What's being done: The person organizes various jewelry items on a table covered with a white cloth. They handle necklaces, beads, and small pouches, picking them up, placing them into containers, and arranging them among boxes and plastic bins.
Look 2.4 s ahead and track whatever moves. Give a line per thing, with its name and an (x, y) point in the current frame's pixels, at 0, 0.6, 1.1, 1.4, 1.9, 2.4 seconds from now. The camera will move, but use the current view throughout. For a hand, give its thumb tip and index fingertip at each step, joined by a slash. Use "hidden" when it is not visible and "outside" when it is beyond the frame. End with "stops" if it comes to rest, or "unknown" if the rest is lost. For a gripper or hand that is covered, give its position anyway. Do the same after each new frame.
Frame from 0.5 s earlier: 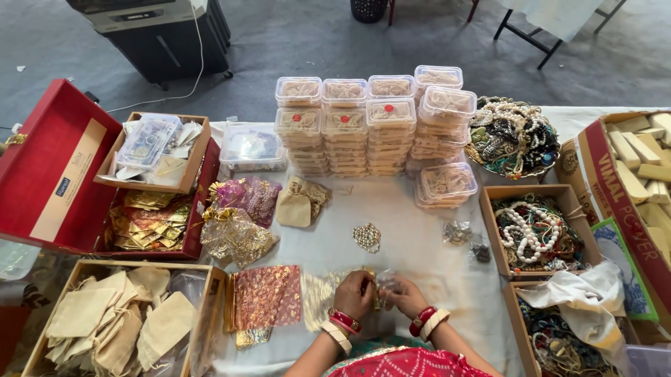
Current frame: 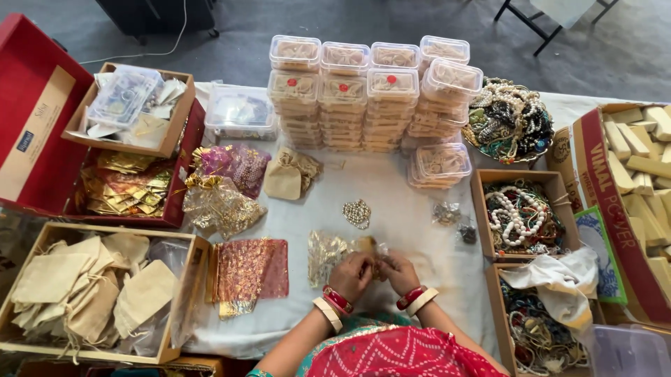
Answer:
sheer gold organza pouch: (338, 258) (355, 279) (328, 260) (325, 257) (361, 250) (361, 239)
left hand: (371, 270)/(371, 263) (367, 247)/(361, 259) (386, 250)/(376, 256) (381, 240)/(373, 247) (356, 229)/(358, 237) (339, 240)/(337, 228)
right hand: (382, 261)/(376, 254) (374, 272)/(369, 264) (368, 275)/(369, 256) (362, 282)/(371, 248) (368, 263)/(363, 263) (373, 252)/(373, 247)

